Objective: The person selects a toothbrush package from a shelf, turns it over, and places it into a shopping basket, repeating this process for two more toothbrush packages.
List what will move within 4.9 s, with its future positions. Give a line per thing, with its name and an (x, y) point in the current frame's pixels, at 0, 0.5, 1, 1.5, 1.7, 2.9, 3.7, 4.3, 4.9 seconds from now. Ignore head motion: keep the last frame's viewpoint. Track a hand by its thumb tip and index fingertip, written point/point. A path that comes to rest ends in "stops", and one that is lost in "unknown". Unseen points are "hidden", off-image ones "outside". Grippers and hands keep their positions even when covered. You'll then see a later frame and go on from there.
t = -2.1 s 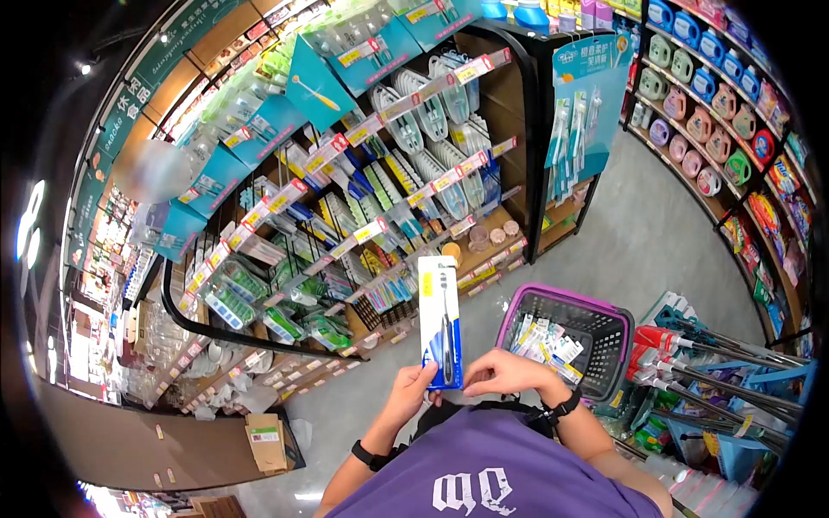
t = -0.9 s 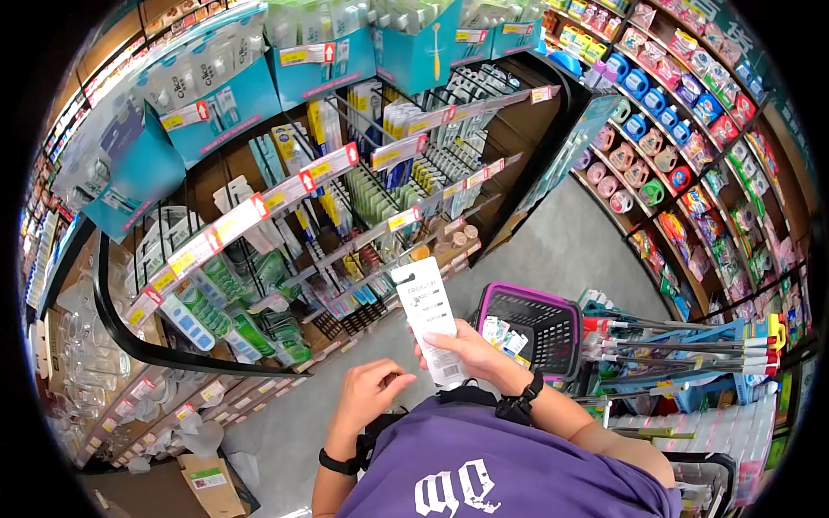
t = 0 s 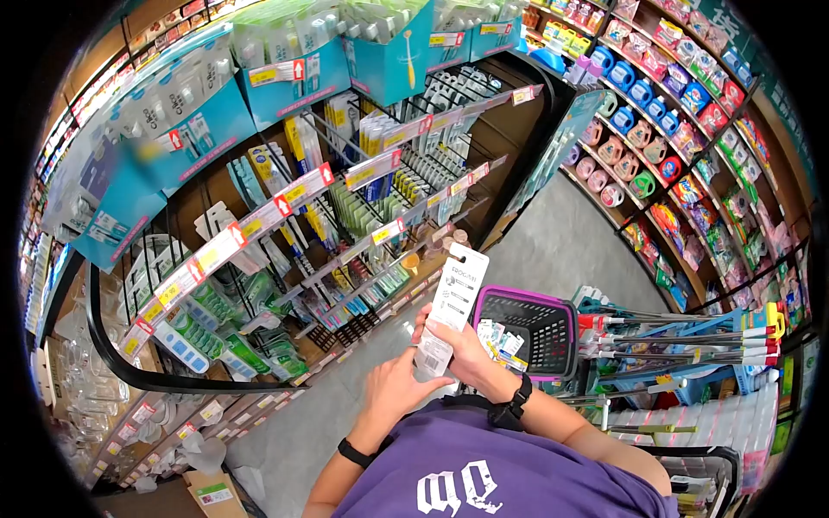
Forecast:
white and blue toothbrush package: (449, 311) (492, 313) (509, 310) (543, 322) (560, 331) (504, 319) (518, 311) (531, 294) (525, 302)
left hand: (451, 383)/(417, 364) (488, 386)/(468, 374) (509, 381)/(495, 349) (515, 398)/(520, 366) (511, 404)/(524, 374) (502, 373)/(485, 344) (514, 364)/(506, 358) (503, 385)/(500, 372) (501, 363)/(496, 364)
right hand: (430, 327)/(422, 311) (491, 349)/(469, 316) (508, 342)/(490, 311) (576, 329)/(533, 323) (590, 345)/(559, 356) (504, 330)/(496, 336) (512, 317)/(504, 323) (526, 292)/(515, 307) (532, 313)/(522, 324)

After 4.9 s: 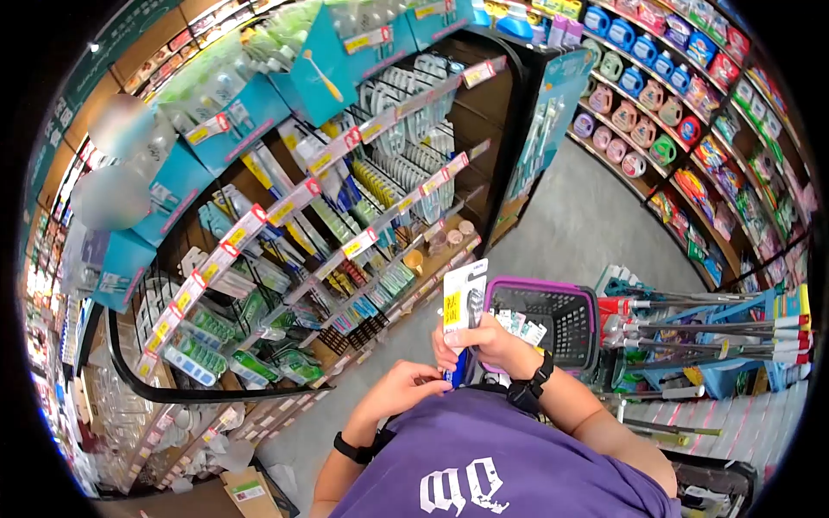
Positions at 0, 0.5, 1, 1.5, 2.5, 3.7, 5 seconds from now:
white and blue toothbrush package: (462, 321) (460, 298) (465, 296) (413, 308) (397, 318) (422, 304) (395, 300)
left hand: (443, 384)/(443, 384) (449, 361)/(450, 367) (459, 360)/(459, 364) (434, 369)/(435, 375) (415, 378)/(418, 381) (439, 368)/(439, 359) (422, 361)/(419, 353)
right hand: (450, 341)/(446, 350) (474, 343)/(465, 323) (478, 371)/(479, 375) (446, 367)/(447, 370) (427, 367)/(420, 366) (434, 385)/(437, 381) (433, 376)/(429, 366)

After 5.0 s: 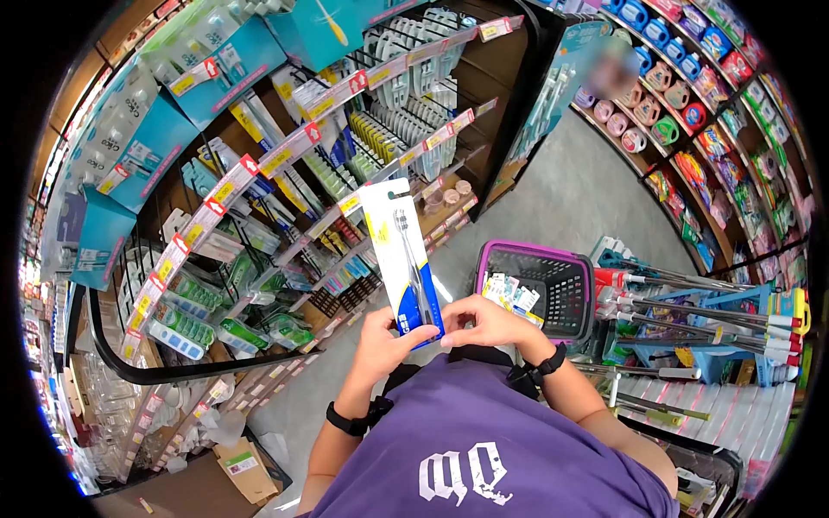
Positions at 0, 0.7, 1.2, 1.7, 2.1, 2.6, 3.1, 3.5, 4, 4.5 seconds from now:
white and blue toothbrush package: (403, 262) (414, 276) (412, 279) (459, 287) (465, 289) (465, 291) (472, 282) (468, 281) (462, 282) (397, 295)
left hand: (433, 329)/(429, 320) (442, 342)/(438, 332) (418, 336)/(411, 336) (447, 360)/(440, 352) (428, 353)/(410, 353) (434, 360)/(428, 358) (424, 350)/(424, 351) (436, 346)/(433, 357) (431, 344)/(426, 356) (384, 342)/(377, 338)
right hand: (444, 346)/(439, 335) (453, 348)/(447, 341) (449, 331)/(435, 302) (461, 329)/(442, 311) (467, 330)/(447, 307) (460, 325)/(440, 299) (461, 308)/(447, 294) (459, 306)/(445, 295) (455, 302)/(444, 297) (426, 304)/(417, 299)

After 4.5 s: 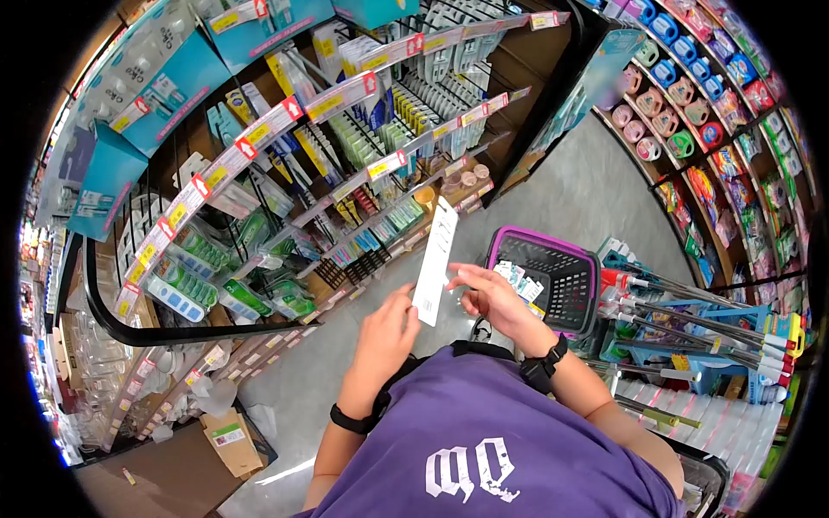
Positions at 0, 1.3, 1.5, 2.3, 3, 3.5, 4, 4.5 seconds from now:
white and blue toothbrush package: (435, 262) (527, 375) (524, 323) hidden hidden hidden hidden hidden
white and blue toothbrush package: hidden hidden hidden hidden hidden (368, 60) (419, 122) (484, 285)
left hand: (417, 310)/(409, 306) (426, 359)/(429, 344) (443, 354)/(443, 341) (487, 257)/(483, 262) (382, 104)/(366, 99) (379, 73)/(373, 67) (405, 101)/(408, 97) (486, 275)/(483, 273)
right hand: (463, 274)/(450, 270) (520, 381)/(522, 383) (527, 333)/(531, 335) (518, 311)/(519, 319) (526, 331)/(523, 333) (516, 347)/(511, 349) (482, 330)/(478, 332) (513, 333)/(506, 350)

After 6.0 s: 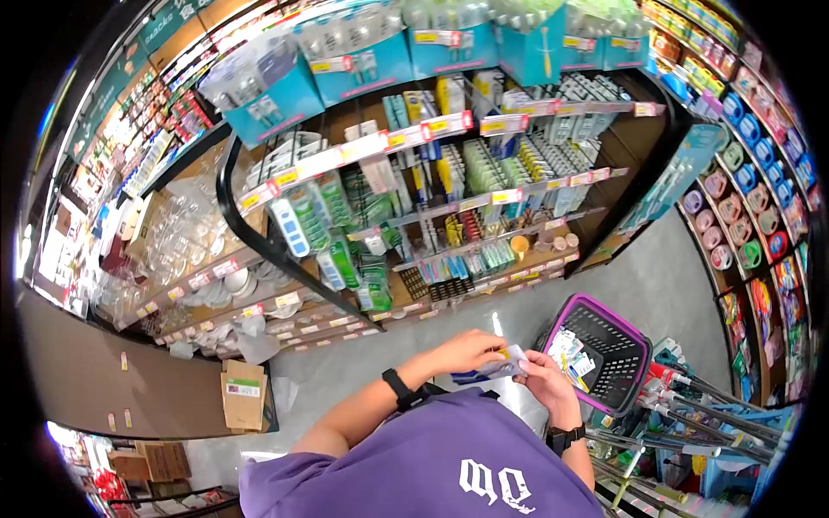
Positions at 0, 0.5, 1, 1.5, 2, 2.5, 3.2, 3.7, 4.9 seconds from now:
white and blue toothbrush package: (494, 366) (483, 338) (439, 351) (447, 395) (496, 430) (524, 470) (531, 487) (514, 426) (417, 324)
left hand: (501, 360)/(502, 352) (429, 336)/(433, 327) (413, 378)/(449, 335) (433, 411)/(472, 385) (493, 453)/(522, 438) (507, 492)/(520, 479) (504, 506)/(540, 463) (489, 456)/(510, 407) (384, 287)/(371, 309)
right hand: (523, 364)/(517, 362) (483, 334)/(472, 336) (482, 358)/(450, 351) (474, 395)/(471, 375) (594, 490)/(559, 497) outside outside (558, 472)/(537, 481) (403, 353)/(407, 351)

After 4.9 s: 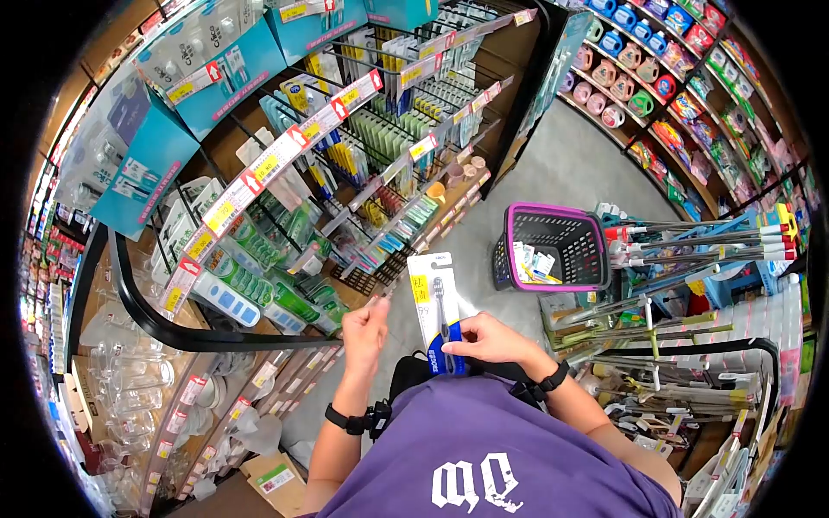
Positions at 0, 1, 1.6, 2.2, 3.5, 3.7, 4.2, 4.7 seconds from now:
white and blue toothbrush package: (438, 315) (560, 308) (550, 290) (559, 305) (528, 382) (543, 330) (531, 311) (531, 279)
left hand: (380, 299)/(380, 330) (547, 355)/(544, 357) (548, 345)/(542, 350) (563, 366)/(552, 376) (560, 418)/(556, 414) (539, 415)/(519, 423) (514, 414)/(494, 402) (537, 355)/(514, 361)
right hand: (447, 351)/(444, 346) (565, 332)/(556, 333) (554, 360)/(547, 362) (568, 375)/(562, 378) (569, 429)/(566, 428) (564, 401)/(560, 402) (542, 400)/(541, 400) (530, 367)/(533, 370)

